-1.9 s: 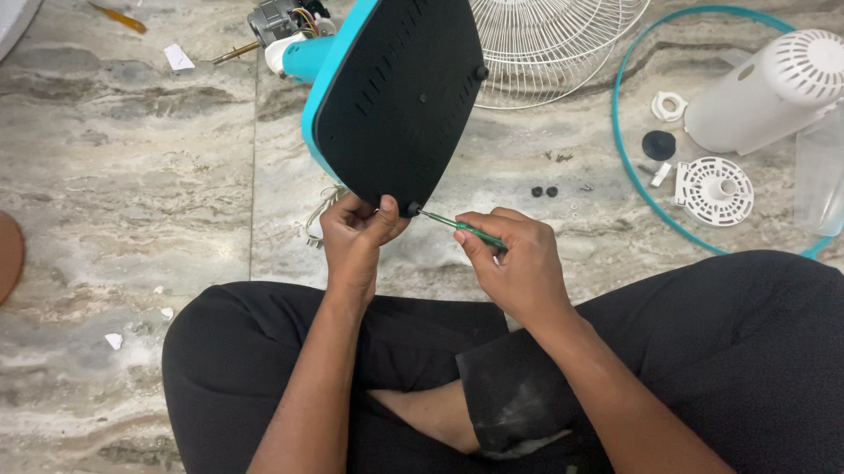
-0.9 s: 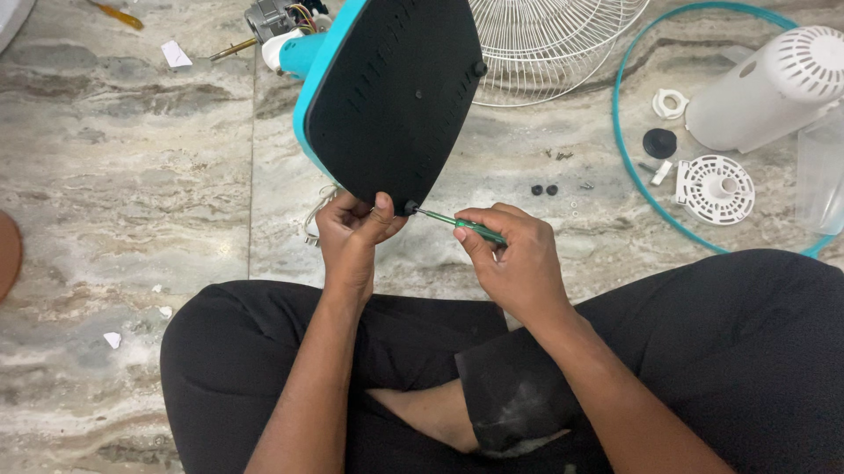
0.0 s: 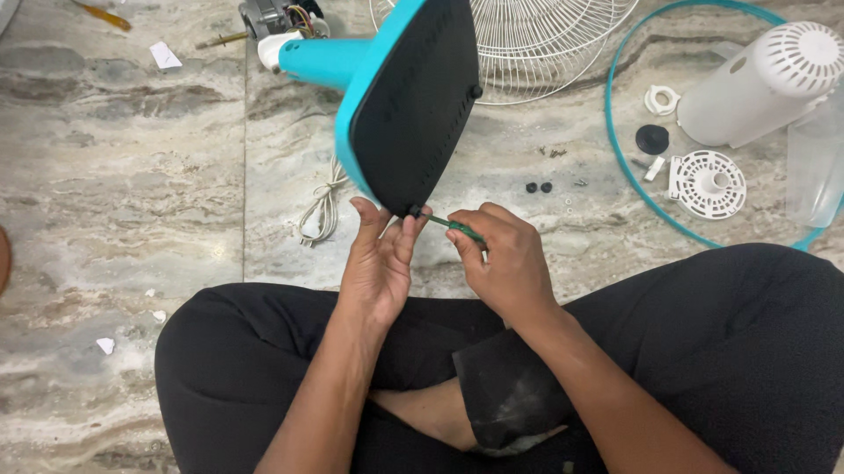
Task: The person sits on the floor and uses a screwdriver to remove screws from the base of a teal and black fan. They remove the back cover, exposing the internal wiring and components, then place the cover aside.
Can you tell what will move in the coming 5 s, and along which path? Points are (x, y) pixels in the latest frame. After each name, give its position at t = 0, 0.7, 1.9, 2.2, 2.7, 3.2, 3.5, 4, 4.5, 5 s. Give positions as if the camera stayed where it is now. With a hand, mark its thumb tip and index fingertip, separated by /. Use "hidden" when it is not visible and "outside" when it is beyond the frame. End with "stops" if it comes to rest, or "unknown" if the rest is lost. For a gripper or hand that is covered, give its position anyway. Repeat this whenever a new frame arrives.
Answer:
teal and black fan body: (380, 82) (364, 87) (350, 86) (350, 86) (343, 83) (341, 83) (348, 84) (342, 84) (351, 86) (360, 91)
green screwdriver: (458, 229) (441, 233) (441, 233) (440, 234) (434, 231) (426, 236) (431, 231) (423, 232) (430, 228) (432, 229)
left hand: (361, 206)/(406, 201) (367, 197)/(400, 212) (344, 198)/(397, 216) (343, 198)/(400, 215) (331, 197)/(386, 218) (329, 200)/(384, 220) (336, 194)/(393, 219) (330, 194)/(390, 224) (342, 192)/(395, 220) (366, 190)/(401, 230)
right hand: (448, 231)/(448, 217) (435, 239)/(433, 226) (430, 235)/(432, 224) (428, 236)/(430, 226) (422, 236)/(422, 224) (415, 241)/(416, 226) (423, 236)/(422, 228) (423, 236)/(415, 220) (436, 217)/(421, 219) (437, 228)/(422, 228)

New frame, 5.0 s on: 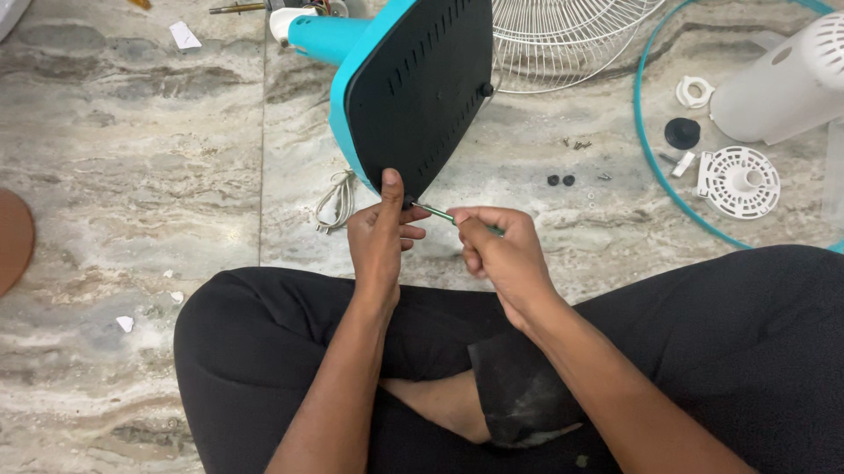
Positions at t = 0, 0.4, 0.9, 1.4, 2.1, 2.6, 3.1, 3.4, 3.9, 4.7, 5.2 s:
left hand: (389, 179)/(421, 221) (389, 173)/(394, 240) (387, 173)/(408, 232) (385, 172)/(410, 228) (389, 176)/(416, 221) (389, 177)/(417, 212) (390, 176)/(418, 210) (388, 176)/(418, 214) (389, 180)/(417, 205) (426, 189)/(426, 200) (437, 200)/(427, 199)
right hand: (459, 219)/(443, 219) (455, 217)/(439, 235) (449, 222)/(441, 225) (445, 226)/(446, 208) (451, 214)/(447, 206) (452, 220)/(441, 201) (464, 215)/(462, 232) (457, 207)/(451, 200) (443, 217)/(454, 193) (454, 216)/(463, 191) (454, 220)/(452, 193)

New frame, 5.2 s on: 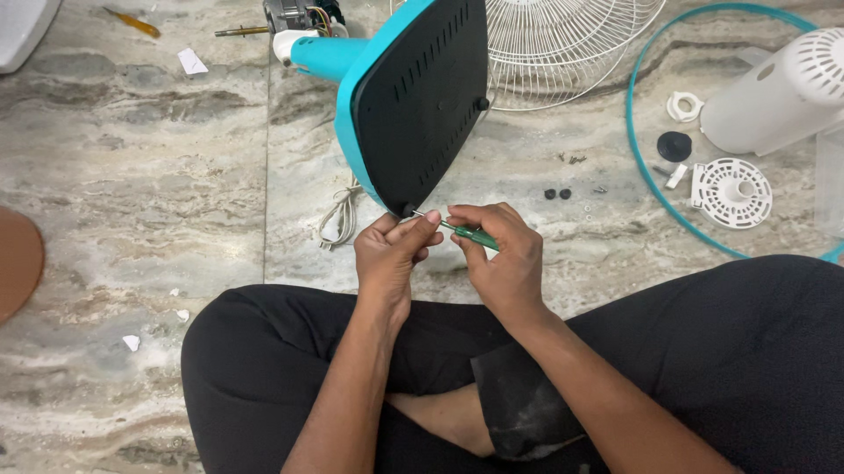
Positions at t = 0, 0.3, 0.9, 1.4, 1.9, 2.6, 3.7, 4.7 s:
left hand: (435, 214)/(425, 213) (435, 214)/(423, 219) (419, 230)/(425, 212) (435, 214)/(425, 213) (435, 215)/(425, 218) (434, 216)/(424, 215) (434, 216)/(425, 211) (419, 217)/(418, 218)
right hand: (453, 233)/(450, 207) (470, 217)/(471, 209) (471, 227)/(476, 221) (467, 238)/(472, 229) (476, 215)/(467, 225) (463, 233)/(462, 225) (458, 238)/(465, 217) (466, 240)/(464, 219)

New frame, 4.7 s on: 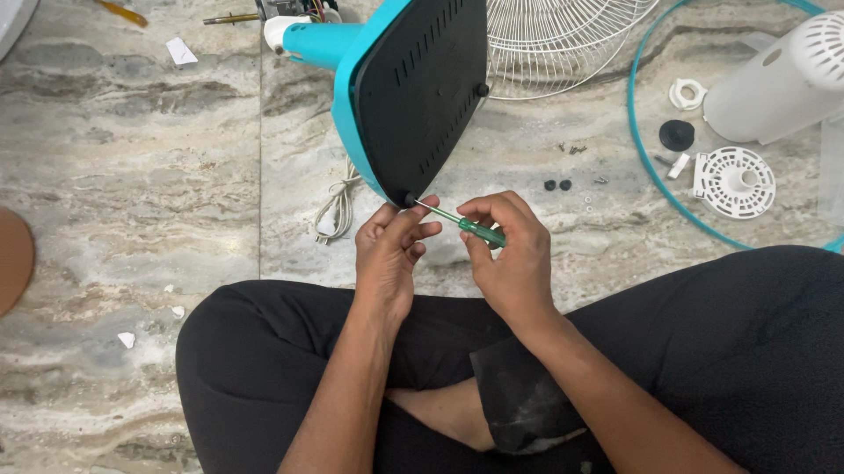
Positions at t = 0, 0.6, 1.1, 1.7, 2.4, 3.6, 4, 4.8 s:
teal and black fan body: (384, 79) (386, 80) (389, 83) (388, 85) (391, 109) stops
green screwdriver: (463, 224) (475, 199) (449, 195) (463, 193) (485, 194) (539, 176) (532, 176) (529, 182)
black rubber foot: (409, 199) (409, 199) (418, 200) (430, 200) (455, 204) (512, 195) (502, 195) (499, 192)
small metal screw: hidden hidden hidden (419, 201) (448, 214) (510, 195) (495, 179) (498, 176)
left hand: (417, 209)/(416, 210) (400, 204)/(416, 199) (400, 218)/(410, 215) (399, 216)/(413, 212) (405, 239)/(412, 231) (500, 202)/(496, 187) (496, 197)/(500, 195) (496, 200)/(500, 195)
right hand: (465, 232)/(463, 211) (441, 216)/(445, 197) (418, 211)/(426, 194) (429, 208)/(431, 200) (453, 210)/(456, 205) (512, 205)/(514, 194) stops

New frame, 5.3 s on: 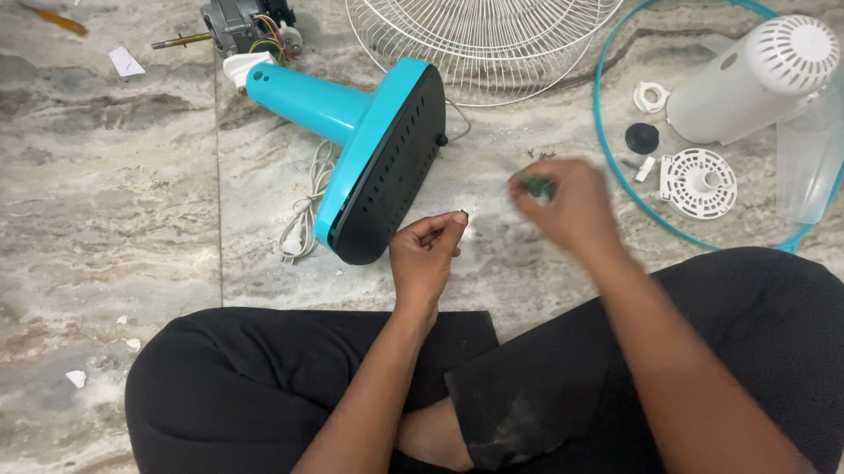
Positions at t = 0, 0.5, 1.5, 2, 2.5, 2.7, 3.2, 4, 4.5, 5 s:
green screwdriver: (534, 184) (594, 154) (596, 156) (527, 195) (511, 213) (514, 214) (501, 222) (495, 216) (506, 211) (505, 209)
black rubber foot: (464, 215) (468, 214) (465, 212) (468, 220) (456, 212) stops
small metal screw: (544, 193) (579, 182) stops
left hand: (465, 219)/(463, 221) (471, 223)/(464, 212) (469, 222)/(464, 204) (476, 236)/(470, 202) (453, 213)/(460, 213) stops
right hand: (512, 195)/(514, 186) (586, 178)/(591, 173) (584, 179)/(585, 173) (527, 202)/(526, 189) (507, 224)/(505, 208) (506, 223)/(507, 206) (498, 234)/(492, 218) (480, 222)/(488, 208) (489, 212)/(495, 206) (490, 211)/(496, 207)

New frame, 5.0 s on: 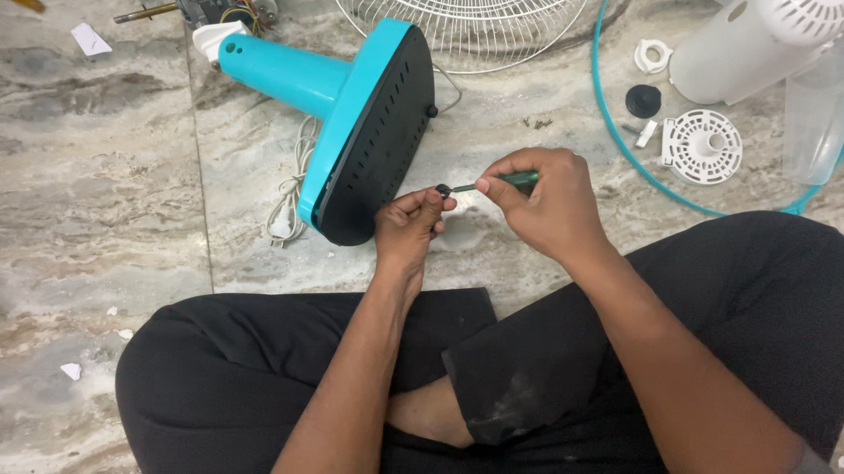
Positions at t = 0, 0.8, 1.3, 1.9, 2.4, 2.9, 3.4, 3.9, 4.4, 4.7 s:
green screwdriver: (496, 182) (498, 183) (495, 183) (502, 173) (501, 155) (492, 159) (491, 161) (489, 163) (487, 163) (474, 179)
left hand: (440, 189)/(449, 194) (442, 195)/(451, 200) (444, 196)/(448, 194) (437, 190)/(447, 192) (453, 207)/(449, 183) (451, 206)/(450, 185) (451, 207)/(450, 186) (449, 210)/(450, 191) stops
right hand: (481, 184)/(486, 180) (488, 181)/(492, 184) (489, 181)/(493, 184) (492, 172)/(495, 172) (489, 146)/(495, 151) (477, 154)/(483, 159) (476, 153)/(482, 163) (472, 156)/(481, 166) (468, 160)/(480, 169) (454, 176)/(468, 187)

